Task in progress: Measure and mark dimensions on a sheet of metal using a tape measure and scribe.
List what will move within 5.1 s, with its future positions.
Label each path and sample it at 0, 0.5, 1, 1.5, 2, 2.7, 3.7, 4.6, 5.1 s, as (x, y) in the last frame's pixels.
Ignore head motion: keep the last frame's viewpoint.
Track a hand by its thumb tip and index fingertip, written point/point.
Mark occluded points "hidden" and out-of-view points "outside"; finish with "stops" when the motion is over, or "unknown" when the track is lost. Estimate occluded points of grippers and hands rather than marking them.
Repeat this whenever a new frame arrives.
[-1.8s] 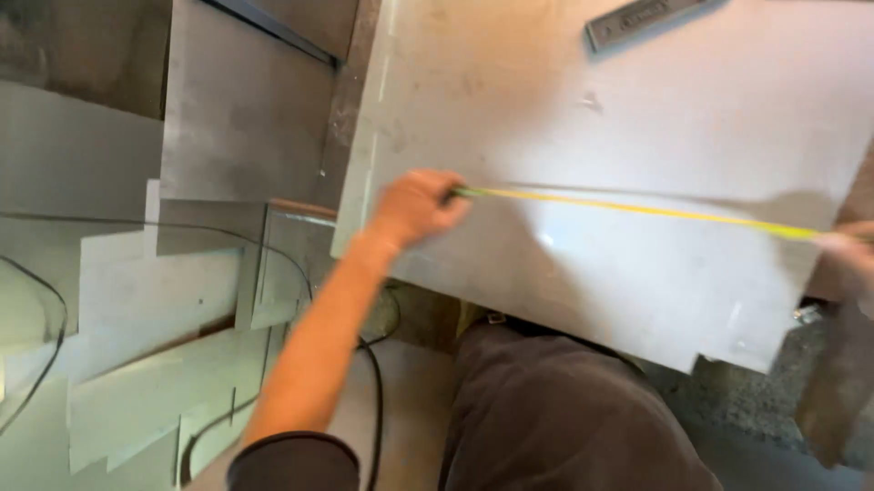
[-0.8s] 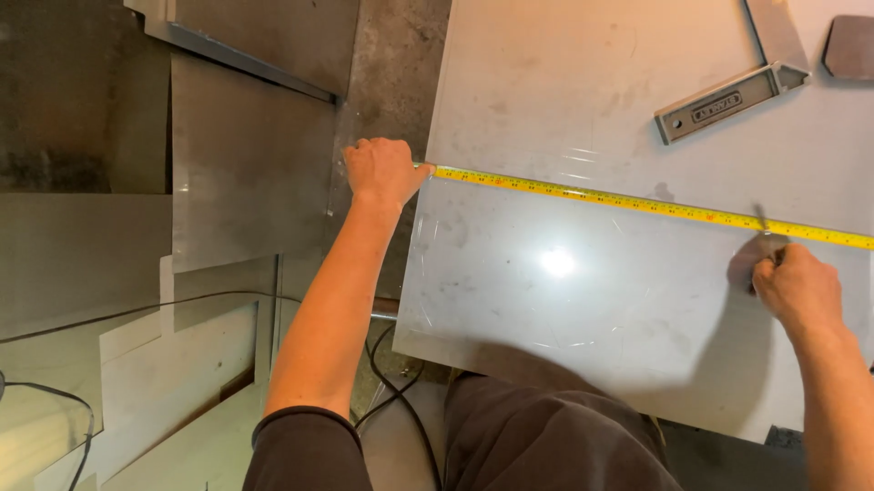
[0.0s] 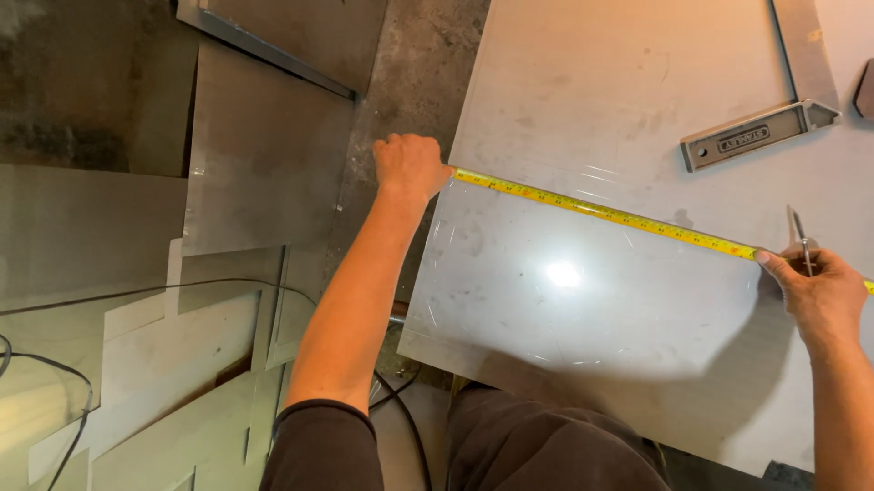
yellow tape measure: (628, 220) (618, 222) (615, 234) (620, 234) (640, 247) (635, 221) (605, 207) (640, 208) (632, 234)
metal scribe with looped end: (804, 248) (813, 252) (803, 261) (809, 257) (768, 264) outside outside outside outside
left hand: (451, 173)/(424, 167) (459, 173)/(435, 166) (453, 190)/(433, 183) (453, 191)/(432, 182) (437, 188)/(408, 180) (377, 153)/(344, 146) (354, 145)/(328, 145) (387, 150)/(354, 140) (404, 170)/(377, 160)
right hand: (760, 259)/(778, 272) (761, 264)/(781, 277) (753, 274)/(773, 288) (756, 270)/(775, 286) (724, 269)/(745, 281) outside outside outside (856, 285)/(873, 295)

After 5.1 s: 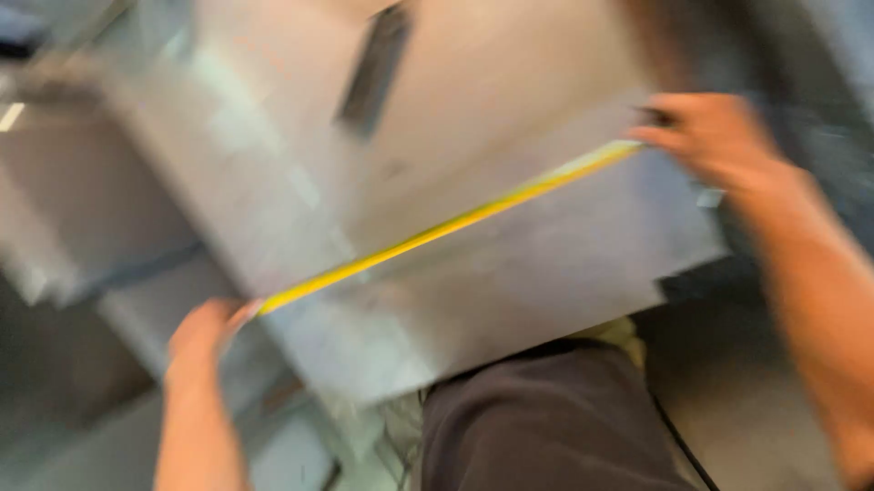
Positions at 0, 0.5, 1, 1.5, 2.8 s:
yellow tape measure: (440, 232) (515, 266) (494, 280) (499, 277) (430, 319)
metal scribe with looped end: (658, 117) (745, 161) (756, 169) (771, 168) (652, 254)
left hand: (257, 307)/(242, 310) (309, 339)/(283, 342) (306, 354)/(288, 345) (294, 347)/(290, 342) (264, 359)/(242, 361)
right hand: (636, 140)/(664, 133) (713, 179)/(733, 188) (722, 186)/(740, 192) (736, 186)/(753, 188) (628, 266)/(649, 254)

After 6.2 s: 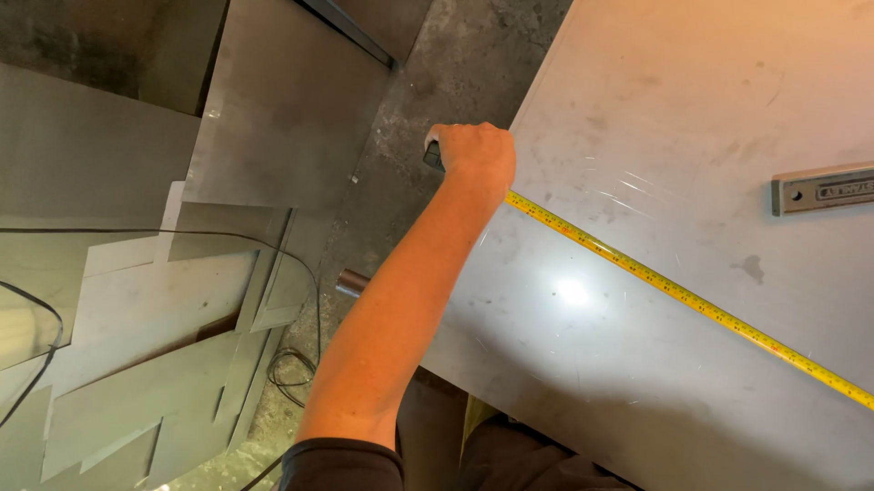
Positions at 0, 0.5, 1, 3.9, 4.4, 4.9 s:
yellow tape measure: (676, 292) (677, 286) (677, 286) (590, 232) (591, 238) (596, 244)
left hand: (486, 177)/(481, 171) (480, 173)/(475, 163) (462, 170)/(437, 158) (324, 119)/(301, 109) (334, 132)/(308, 122) (338, 133)/(310, 118)

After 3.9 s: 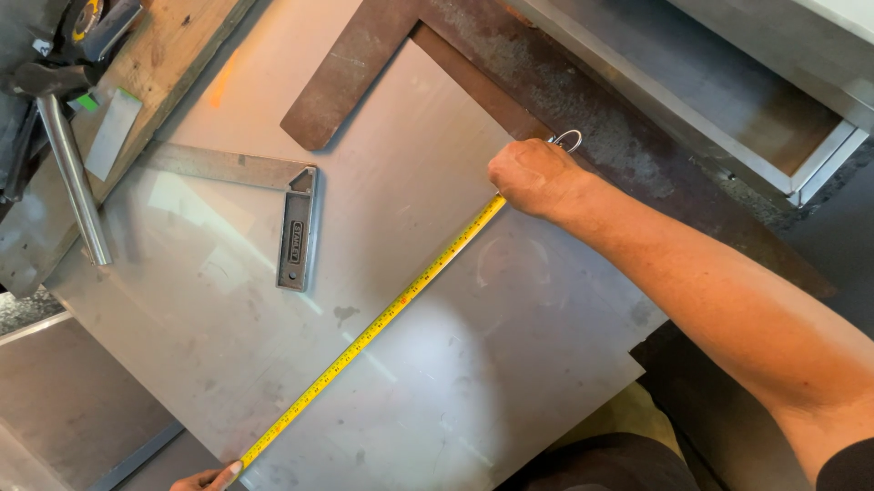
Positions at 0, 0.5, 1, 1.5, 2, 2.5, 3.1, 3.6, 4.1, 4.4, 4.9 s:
metal scribe with looped end: (557, 145) (548, 125) (563, 129) (566, 144) (556, 163) (550, 153) (550, 148) (547, 148) (524, 99) (551, 156) (544, 149)
right hand: (523, 180)/(523, 185) (519, 172)/(518, 177) (522, 180)/(522, 183) (522, 190)/(524, 173) (503, 180)/(520, 179) (504, 186)/(510, 184) (513, 180)/(509, 183) (515, 182)/(511, 185) (473, 140)/(479, 140) (508, 187)/(509, 187) (513, 191)/(519, 189)

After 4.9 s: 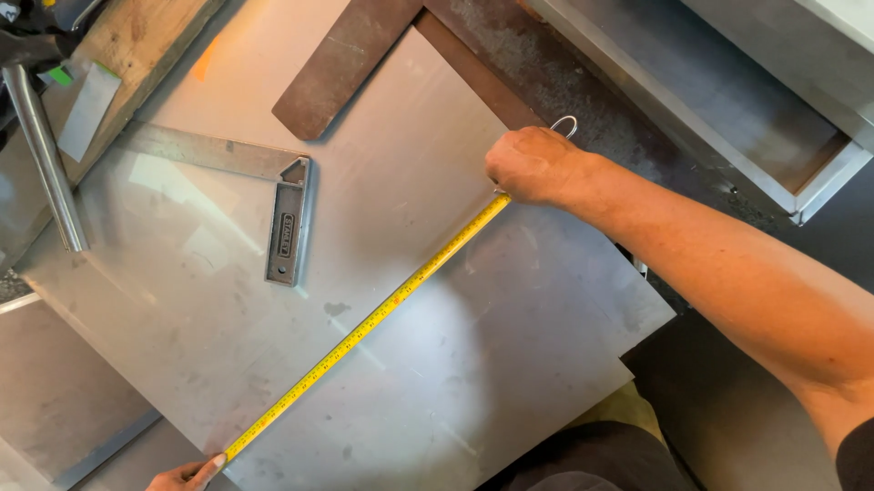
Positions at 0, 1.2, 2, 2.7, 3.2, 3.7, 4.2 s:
metal scribe with looped end: (544, 145) (550, 132) (543, 129) (545, 125) (542, 127) (543, 132) (544, 139)
left hand: (224, 454)/(215, 461) (226, 453)/(211, 465) (220, 461)/(207, 470) (222, 460)/(208, 476) (224, 462)/(209, 477) stops
right hand: (511, 186)/(517, 184) (504, 178)/(516, 162) (497, 175)/(507, 159) (500, 172)/(510, 157) (498, 173)/(508, 156) (501, 175)/(506, 151) (505, 185)/(509, 158)

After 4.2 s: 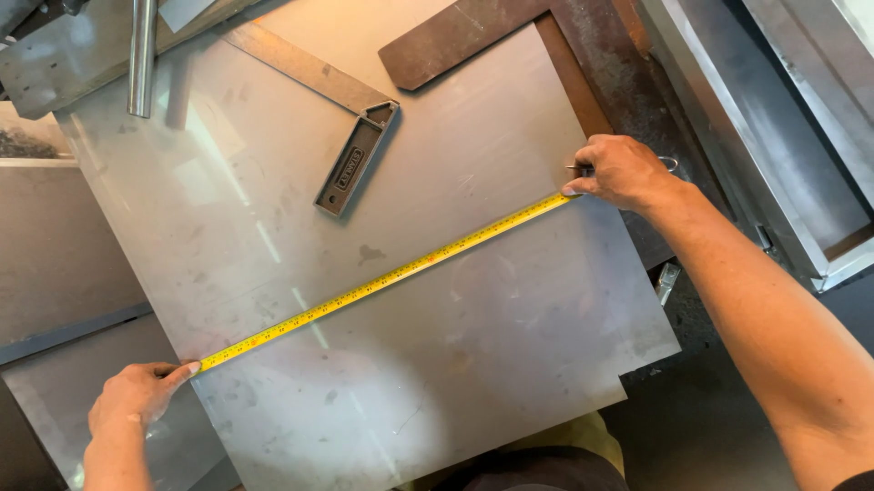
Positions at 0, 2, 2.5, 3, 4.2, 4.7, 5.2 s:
yellow tape measure: (385, 281) (451, 235) (392, 278) (384, 285) (455, 236) (448, 235) (473, 238)
metal scribe with looped end: (620, 165) hidden (606, 163) (587, 166) hidden hidden hidden
left hand: (197, 366)/(177, 377) (250, 323)/(234, 330) (210, 354)/(193, 359) (206, 365)/(184, 372) (263, 318)/(246, 322) stops

